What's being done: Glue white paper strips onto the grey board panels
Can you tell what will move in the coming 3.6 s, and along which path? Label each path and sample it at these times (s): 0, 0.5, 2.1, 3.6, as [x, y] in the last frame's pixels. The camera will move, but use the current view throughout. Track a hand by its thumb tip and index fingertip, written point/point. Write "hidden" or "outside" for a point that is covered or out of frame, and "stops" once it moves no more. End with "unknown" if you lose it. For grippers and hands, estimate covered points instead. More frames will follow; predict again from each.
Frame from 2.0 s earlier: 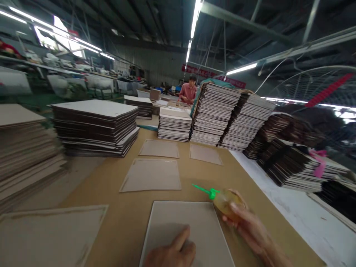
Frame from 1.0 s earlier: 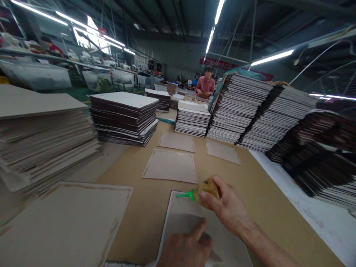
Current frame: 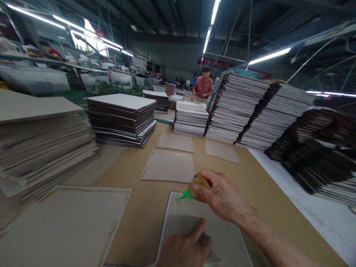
glue bottle with green nozzle: [199, 187] [198, 187] hidden [219, 191]
left hand: [201, 253]/[206, 248] [199, 256]/[207, 246] [194, 265]/[209, 245] [194, 265]/[208, 244]

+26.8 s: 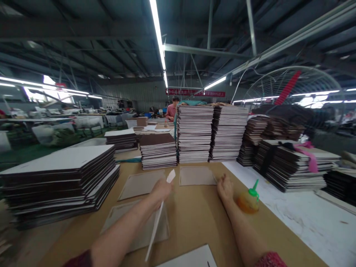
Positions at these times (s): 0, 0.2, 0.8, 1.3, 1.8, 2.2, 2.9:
grey board panel: [197, 176] [197, 176] [197, 173] [198, 167] [165, 186] [157, 245] outside
white paper strip: [159, 215] [161, 214] [168, 210] [168, 208] [141, 228] outside outside
right hand: [218, 176]/[221, 173] [215, 179]/[218, 175] [212, 173]/[214, 172] [206, 169]/[204, 174] [187, 198]/[176, 189] outside/[156, 264] [229, 260]/[217, 242]

